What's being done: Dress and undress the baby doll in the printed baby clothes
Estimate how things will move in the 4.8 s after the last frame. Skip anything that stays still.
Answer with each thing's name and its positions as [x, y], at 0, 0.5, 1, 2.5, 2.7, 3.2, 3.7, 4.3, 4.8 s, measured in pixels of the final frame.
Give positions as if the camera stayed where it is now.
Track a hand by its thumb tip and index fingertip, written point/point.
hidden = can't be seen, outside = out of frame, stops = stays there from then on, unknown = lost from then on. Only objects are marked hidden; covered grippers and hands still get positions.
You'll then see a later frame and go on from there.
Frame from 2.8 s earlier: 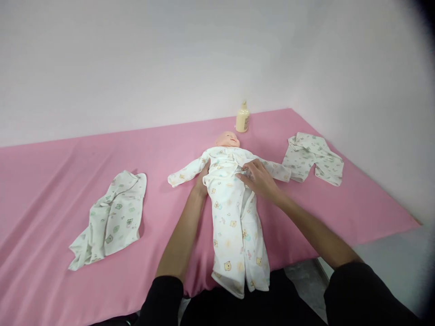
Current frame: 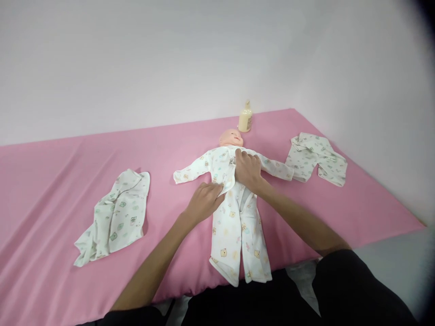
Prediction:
white baby shirt with yellow bear print: [228, 166] [236, 159] [236, 158] [237, 162] [236, 162] [235, 163] [237, 164] [235, 171] [234, 170]
white baby pants with yellow bear print: [239, 230] [239, 230] [239, 230] [248, 223] [249, 222] [248, 222] [248, 225] stops
left hand: [221, 193]/[217, 199] [238, 179]/[233, 171] [254, 164]/[249, 164] [266, 188]/[258, 192] [264, 192]/[256, 197] [261, 192]/[255, 196] [226, 188]/[220, 178] [213, 203]/[212, 198] [220, 195]/[217, 191]
right hand: [240, 160]/[237, 157] [255, 174]/[261, 171] [253, 169]/[256, 173] [255, 172]/[255, 173] [253, 171]/[254, 174] [251, 174]/[252, 175] [261, 183]/[259, 184] [261, 196]/[265, 204] [255, 193]/[261, 198]

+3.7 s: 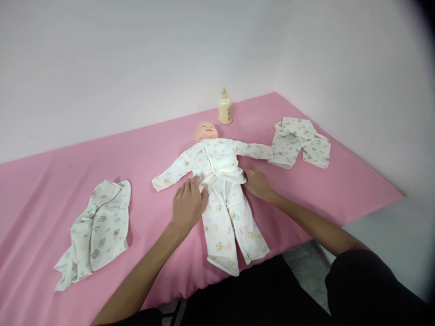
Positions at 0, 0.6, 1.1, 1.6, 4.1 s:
left hand: [205, 188]/[198, 179] [196, 206]/[195, 200] [202, 196]/[199, 192] [203, 195]/[200, 201] [200, 177]/[202, 176]
right hand: [244, 177]/[242, 178] [244, 190]/[249, 198] [238, 188]/[245, 192] [234, 185]/[239, 186] [229, 175]/[234, 179]

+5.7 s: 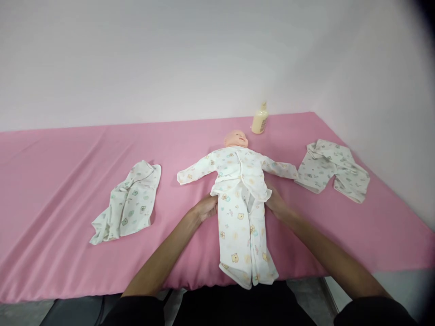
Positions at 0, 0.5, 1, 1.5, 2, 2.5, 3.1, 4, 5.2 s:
white baby shirt with yellow bear print: [239, 170] [241, 173] [240, 177] [240, 178] [241, 177] [238, 180] [240, 185] stops
white baby pants with yellow bear print: [243, 233] [246, 236] [246, 243] stops
left hand: [231, 198]/[233, 191] [232, 196]/[234, 189] [227, 204]/[229, 191] [219, 209]/[225, 193] [228, 204]/[230, 202] [226, 220]/[230, 211] [226, 161]/[226, 158] [233, 159]/[234, 161] [235, 155]/[237, 157]
right hand: [254, 190]/[248, 185] [260, 204]/[251, 192] [258, 201]/[254, 192] [274, 202]/[273, 205] [266, 205]/[261, 204] [258, 222]/[251, 218] [242, 157]/[246, 159] [237, 155]/[238, 156] [244, 155]/[246, 157]

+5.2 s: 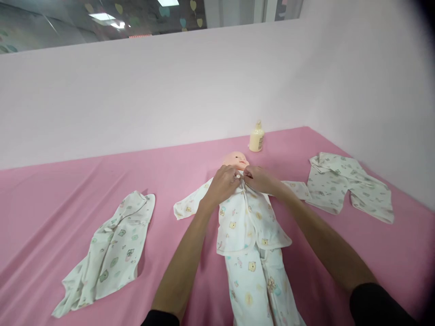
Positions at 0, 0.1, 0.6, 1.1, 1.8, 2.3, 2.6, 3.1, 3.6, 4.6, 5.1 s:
left hand: [237, 178]/[239, 181] [236, 177]/[236, 180] [233, 185]/[237, 188] [237, 191]/[237, 192] [246, 195]/[239, 197] [243, 191]/[240, 195] [241, 191]/[238, 197] [240, 190]/[239, 194] [235, 189]/[234, 190] [247, 201]/[241, 203] [242, 200]/[243, 208]
right hand: [246, 177]/[250, 180] [250, 176]/[254, 178] [250, 193]/[257, 193] [250, 193]/[254, 198] [252, 191]/[255, 192] [251, 188]/[253, 192] [250, 188]/[255, 193] [250, 191]/[252, 189] [249, 191]/[260, 191] [262, 198]/[261, 208] [261, 205]/[270, 205]

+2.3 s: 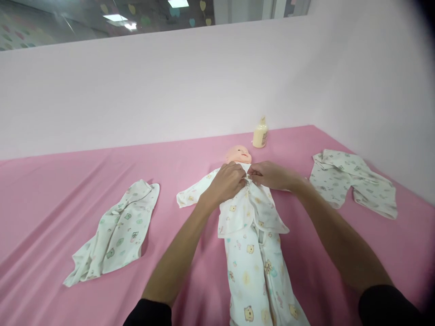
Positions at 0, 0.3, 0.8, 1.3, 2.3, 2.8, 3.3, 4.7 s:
left hand: [244, 179]/[241, 183] [242, 179]/[240, 185] [242, 178]/[241, 183] [237, 177]/[236, 178] [247, 188]/[242, 190] [243, 187]/[244, 194] [242, 188]/[246, 193] [240, 184]/[241, 189]
right hand: [253, 177]/[254, 181] [251, 177]/[256, 182] [251, 180]/[253, 178] [250, 179]/[261, 179] [262, 186]/[261, 196] [261, 192]/[270, 191] [261, 191]/[269, 186] [264, 183]/[270, 181]

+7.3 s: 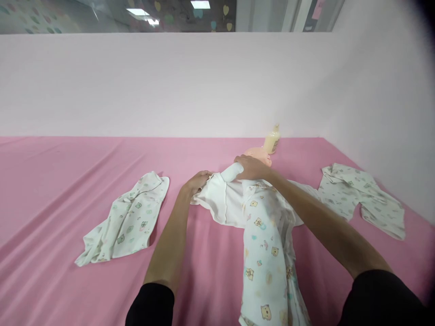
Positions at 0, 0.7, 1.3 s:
left hand: [218, 175]/[215, 177] [219, 170]/[214, 177] [210, 176]/[206, 182]
right hand: [237, 177]/[236, 168] [227, 179]/[222, 173] [225, 178]/[227, 172]

